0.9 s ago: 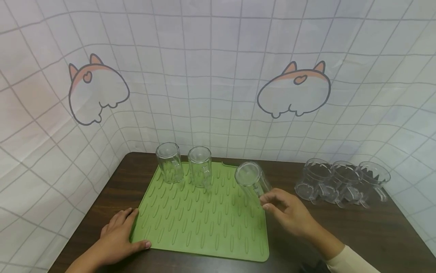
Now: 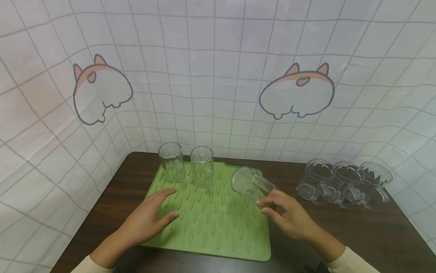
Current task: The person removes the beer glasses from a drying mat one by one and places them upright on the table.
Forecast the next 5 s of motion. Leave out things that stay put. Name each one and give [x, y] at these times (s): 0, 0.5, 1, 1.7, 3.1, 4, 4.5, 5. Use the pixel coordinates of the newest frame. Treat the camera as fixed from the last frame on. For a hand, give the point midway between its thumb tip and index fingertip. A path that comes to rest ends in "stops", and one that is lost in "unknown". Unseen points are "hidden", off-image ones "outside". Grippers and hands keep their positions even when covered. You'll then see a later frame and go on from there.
clear glass beer mug: [253, 186] [250, 188] [250, 189] [247, 191] [245, 184] [244, 180] stops
left hand: [179, 199] [201, 194] [223, 188] [233, 185] [230, 184] [227, 184] [228, 186] [230, 189]
right hand: [257, 205] [256, 207] [254, 210] [251, 213] [261, 194] [259, 198] [258, 196] [253, 198]

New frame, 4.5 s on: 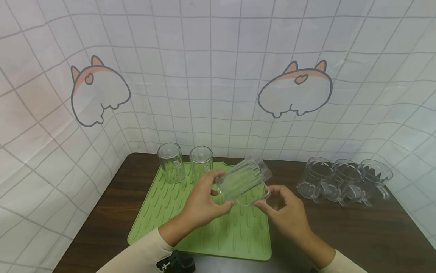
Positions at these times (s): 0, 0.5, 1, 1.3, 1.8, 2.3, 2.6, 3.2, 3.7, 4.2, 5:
clear glass beer mug: [243, 180] [243, 179] [242, 181] [242, 183] [242, 185] [250, 188] [259, 191] [285, 192] [303, 193] [319, 196] [341, 198]
left hand: [228, 185] [229, 188] [233, 192] [234, 193] [235, 194] [232, 196] [222, 196] [191, 200] [174, 204] [165, 209] [152, 219]
right hand: [258, 196] [253, 198] [248, 200] [244, 203] [243, 210] [255, 215] [266, 219] [294, 222] [314, 222] [329, 223] [353, 223]

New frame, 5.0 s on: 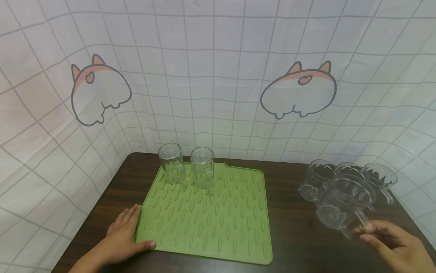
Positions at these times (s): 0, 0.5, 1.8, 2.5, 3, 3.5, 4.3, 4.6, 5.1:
clear glass beer mug: [344, 202] [361, 206] [390, 217] [393, 219] stops
right hand: [356, 228] [373, 231] [395, 237] unknown

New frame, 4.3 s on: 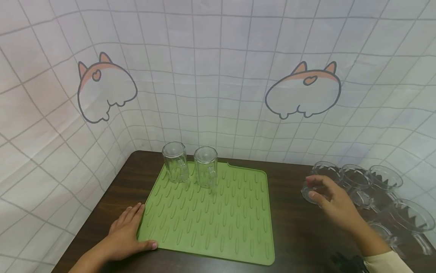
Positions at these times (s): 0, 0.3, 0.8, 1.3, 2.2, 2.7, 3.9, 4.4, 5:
clear glass beer mug: [206, 167] [206, 167] [206, 167] [206, 167] [206, 167] [206, 167] [206, 167] [208, 169] [216, 173]
right hand: [303, 183] [287, 178] [265, 175] [250, 174] [229, 175] [217, 176] [211, 178] [212, 181] [220, 187]

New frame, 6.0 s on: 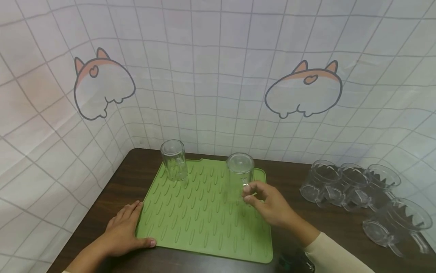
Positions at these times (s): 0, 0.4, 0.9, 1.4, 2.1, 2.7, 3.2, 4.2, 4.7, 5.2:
clear glass beer mug: [240, 177] [245, 182] [248, 183] [247, 185] [245, 186] [245, 187] [242, 189] [240, 192] [240, 193] [241, 187]
left hand: [153, 217] [152, 217] [159, 214] [176, 200] [204, 187] [215, 184] [223, 182] [232, 183] [231, 184] [228, 180]
right hand: [243, 194] [249, 199] [252, 203] [251, 204] [248, 205] [245, 207] [243, 211] [242, 214] [246, 208] [255, 198]

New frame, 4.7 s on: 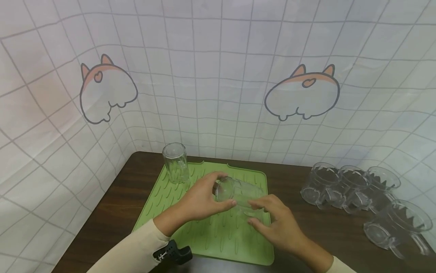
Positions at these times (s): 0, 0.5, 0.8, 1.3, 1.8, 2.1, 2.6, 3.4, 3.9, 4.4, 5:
clear glass beer mug: [240, 194] [241, 188] [242, 185] [245, 183] [247, 181] [247, 182] [245, 183] [242, 185] [244, 186] [248, 188] [265, 188]
left hand: [231, 185] [229, 181] [229, 180] [228, 180] [228, 183] [228, 186] [230, 192] [234, 196] [235, 197] [233, 195] [213, 199]
right hand: [247, 209] [256, 199] [258, 199] [257, 201] [258, 200] [258, 198] [254, 198] [245, 202] [245, 208] [249, 211] [266, 213]

